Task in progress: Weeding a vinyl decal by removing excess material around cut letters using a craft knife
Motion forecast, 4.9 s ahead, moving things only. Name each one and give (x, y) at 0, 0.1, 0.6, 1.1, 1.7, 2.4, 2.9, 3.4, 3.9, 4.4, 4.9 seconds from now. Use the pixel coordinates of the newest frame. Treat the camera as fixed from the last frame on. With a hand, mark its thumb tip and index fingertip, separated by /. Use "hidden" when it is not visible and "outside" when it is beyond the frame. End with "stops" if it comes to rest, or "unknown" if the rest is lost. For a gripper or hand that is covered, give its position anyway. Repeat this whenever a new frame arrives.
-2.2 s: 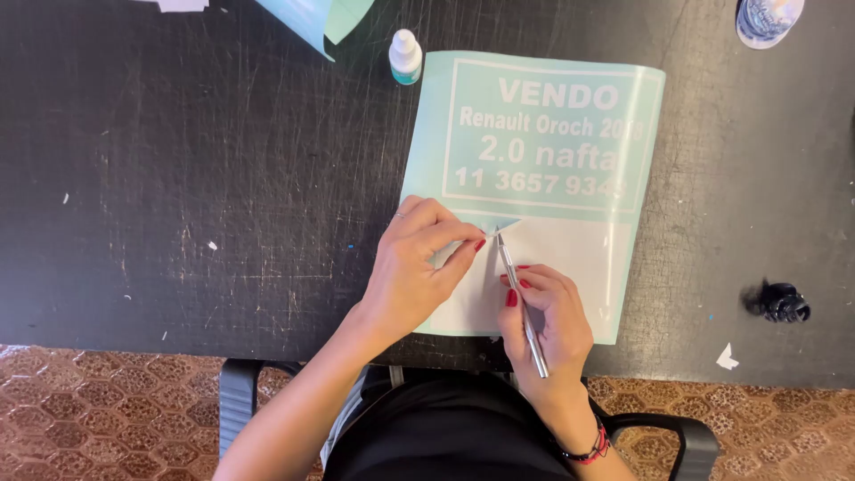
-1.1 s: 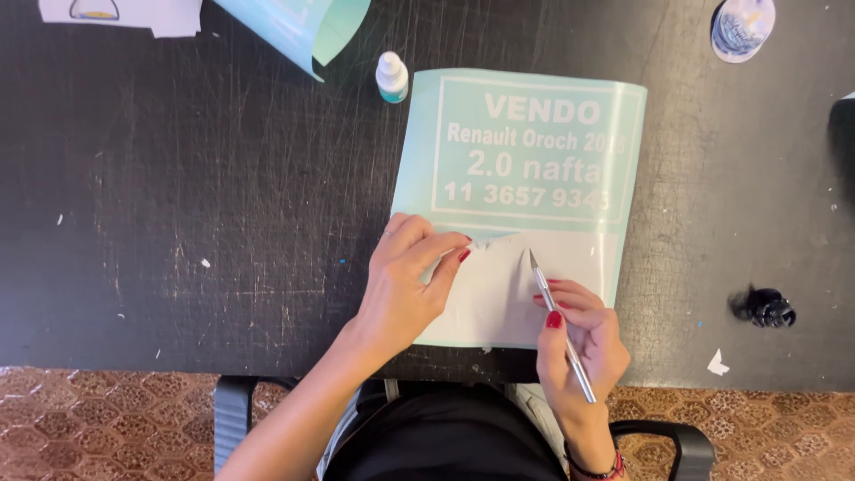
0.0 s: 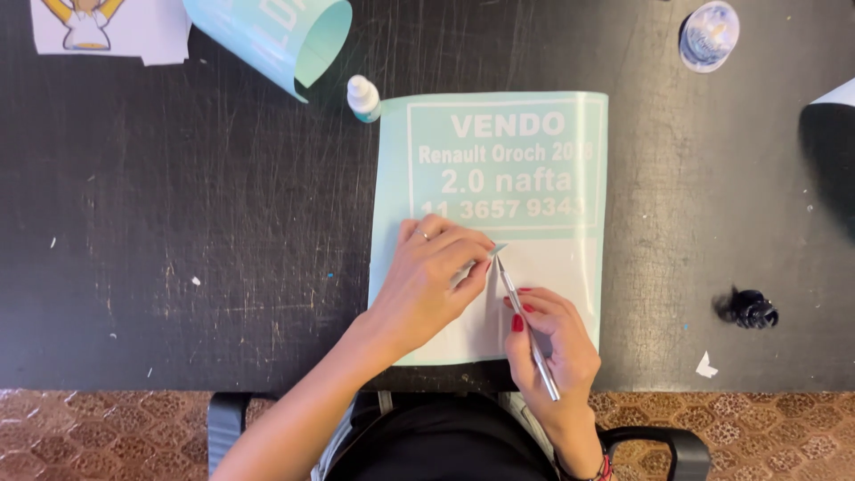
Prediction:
mint green vinyl decal sheet with white lettering: (488, 227) (488, 230) (488, 228) (487, 229) (488, 231) (487, 227) (488, 220) (491, 219) (492, 220) (493, 219) (459, 230)
silver craft knife: (526, 327) (525, 328) (526, 327) (534, 327) (499, 208) (581, 288) (632, 339) (546, 328) (542, 324) (590, 308) (544, 299)
left hand: (485, 262)/(486, 266) (481, 259)/(481, 266) (484, 258)/(482, 265) (484, 266)/(484, 269) (490, 268)/(483, 275) (485, 265)/(484, 270) (488, 262)/(484, 269) (487, 256)/(485, 261) (492, 283)/(482, 293) (487, 278)/(483, 283) (453, 265)/(455, 241)
right hand: (521, 316)/(517, 313) (519, 317)/(516, 312) (519, 317)/(518, 315) (528, 314)/(526, 313) (464, 161)/(438, 134) unknown

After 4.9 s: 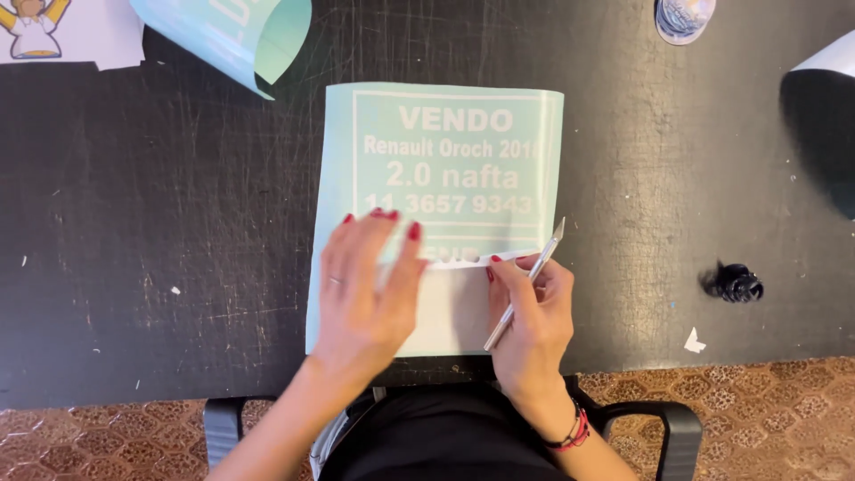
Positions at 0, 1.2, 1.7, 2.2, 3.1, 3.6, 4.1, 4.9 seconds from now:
mint green vinyl decal sheet with white lettering: (436, 220) (442, 218) (440, 223) (438, 220) (445, 212) (457, 212) stops
silver craft knife: (526, 285) (748, 407) outside (761, 330) (546, 305) (539, 334) (527, 322) (629, 283)
black hair claw clip: (736, 283) (736, 283) outside hidden hidden hidden hidden hidden
curled black and white vinyl piece: (820, 118) (820, 118) outside hidden hidden hidden hidden hidden
left hand: (431, 257)/(430, 233) (454, 250)/(469, 263) (452, 252)/(470, 262) (462, 254)/(467, 266) (461, 243)/(471, 251) (498, 246)/(488, 250) (497, 248)/(492, 258) (482, 290)/(495, 283)
right hand: (505, 263)/(518, 260) (725, 368)/(758, 366) outside (777, 317)/(730, 271) (533, 288)/(528, 283) (526, 313)/(533, 306) (518, 303)/(517, 298) (596, 261)/(584, 252)

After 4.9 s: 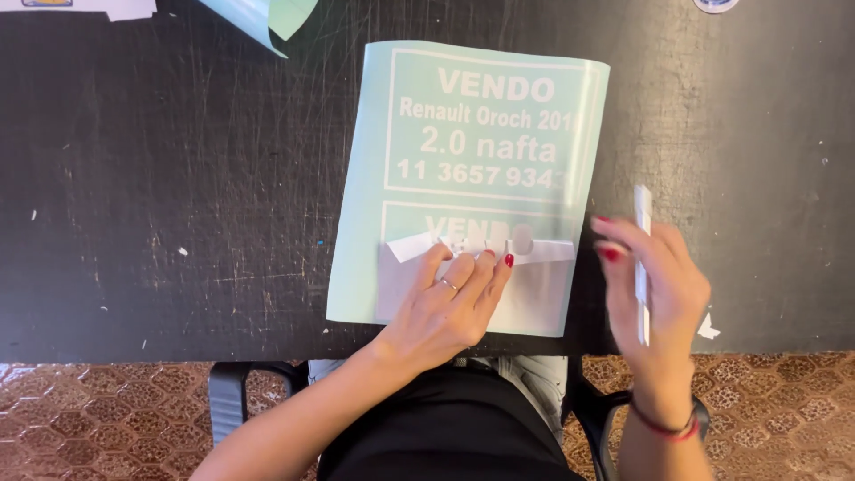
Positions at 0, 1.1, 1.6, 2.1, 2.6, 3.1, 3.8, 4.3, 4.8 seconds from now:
mint green vinyl decal sheet with white lettering: (469, 190) (471, 197) (468, 201) (470, 196) (479, 184) (478, 182) (502, 182) (511, 182) (512, 189)
silver craft knife: (643, 265) (572, 203) (525, 199) (515, 196) (527, 192) (568, 277) (526, 282) (519, 278) (536, 285)
left hand: (490, 267)/(503, 261) (476, 279)/(477, 276) (475, 280)/(476, 281) (477, 302)/(475, 294) (471, 312)/(464, 293) (466, 304)/(462, 292) (450, 288)/(447, 248) (446, 254)/(435, 249) (450, 270)/(430, 229)
right hand: (609, 241)/(597, 231) (521, 233)/(547, 212) (488, 222)/(502, 211) (479, 228)/(495, 215) (483, 222)/(501, 201) (540, 269)/(531, 267) (460, 290)/(509, 256) (450, 283)/(503, 255) (468, 302)/(519, 259)

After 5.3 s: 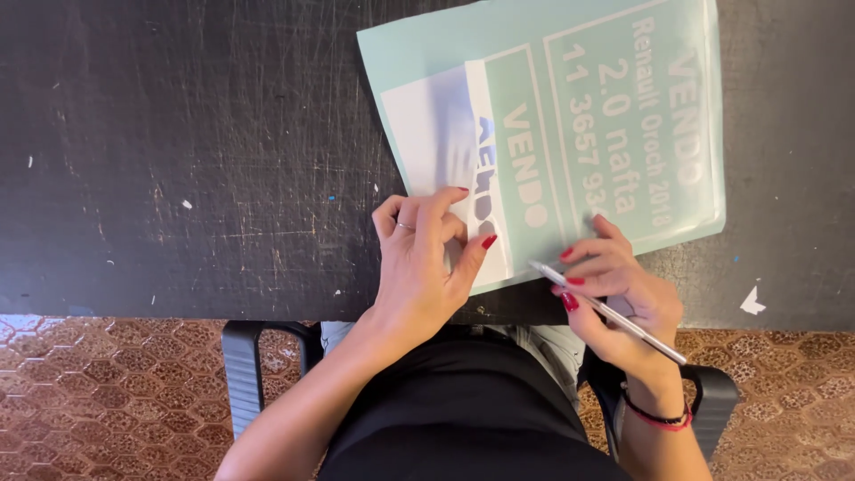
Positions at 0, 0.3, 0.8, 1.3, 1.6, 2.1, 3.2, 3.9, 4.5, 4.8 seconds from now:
silver craft knife: (609, 313) (604, 327) (596, 326) (598, 323) (583, 316) (585, 317) (586, 319) (586, 316) (582, 324) (571, 314)
left hand: (491, 236)/(470, 195) (501, 241)/(489, 214) (507, 239)/(501, 225) (491, 235)/(476, 215) (499, 237)/(484, 213) stops
right hand: (555, 292)/(562, 291) (552, 302)/(566, 309) (555, 290)/(563, 302) (556, 288)/(565, 301) (542, 291)/(547, 294) (551, 283)/(551, 295) (555, 282)/(553, 294) (560, 281)/(568, 301) (552, 279)/(552, 290) (546, 274)/(552, 287)

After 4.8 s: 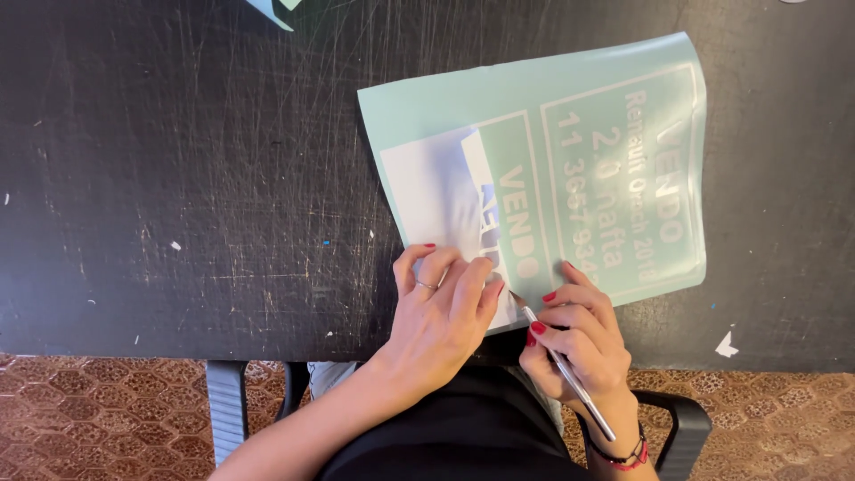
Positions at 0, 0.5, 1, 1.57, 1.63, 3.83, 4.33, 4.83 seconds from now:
mint green vinyl decal sheet with white lettering: (540, 187) (543, 189) (545, 189) (543, 192) (544, 192) (570, 221) (552, 206) (544, 203)
silver craft knife: (562, 366) (565, 368) (562, 365) (558, 362) (559, 362) hidden hidden (589, 348)
left hand: (495, 273)/(487, 263) (477, 282)/(479, 267) (487, 279)/(493, 269) (499, 278)/(497, 267) (498, 277)/(497, 267) (495, 290)/(501, 273) (484, 279)/(491, 269) (484, 283)/(488, 265)
right hand: (539, 324)/(544, 338) (548, 324)/(544, 335) (535, 324)/(538, 333) (539, 317)/(537, 326) (538, 317)/(537, 325) (799, 114)/(833, 116) (786, 322)/outside (562, 304)/(561, 298)

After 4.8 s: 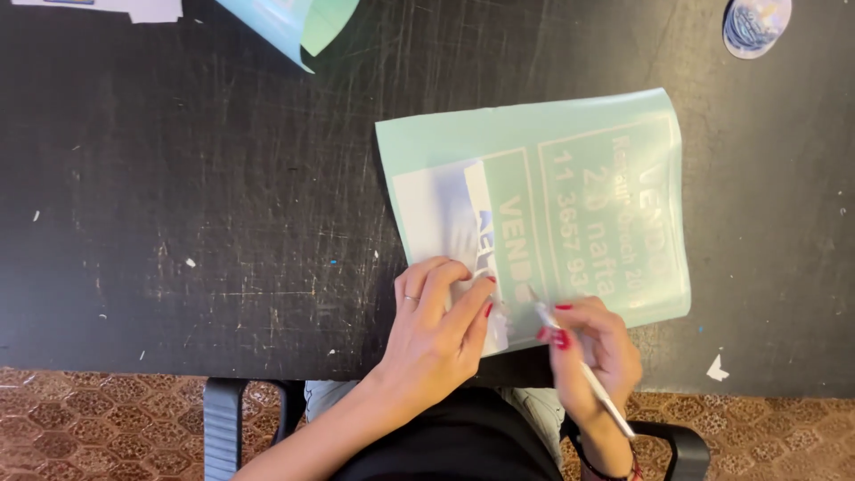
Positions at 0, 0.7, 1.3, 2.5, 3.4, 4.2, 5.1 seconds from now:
silver craft knife: (583, 363) (557, 358) (556, 359) (632, 329) (546, 357) (546, 353) (543, 344)
left hand: (483, 299)/(486, 281) (497, 300)/(497, 279) (492, 299)/(495, 279) (467, 295)/(482, 282) (476, 296)/(486, 281) (466, 302)/(480, 282) (474, 302)/(481, 265)
right hand: (556, 322)/(555, 315) (530, 324)/(539, 330) (531, 324)/(540, 332) (603, 301)/(618, 282) (513, 315)/(522, 323) (526, 313)/(527, 316) (519, 308)/(524, 311)

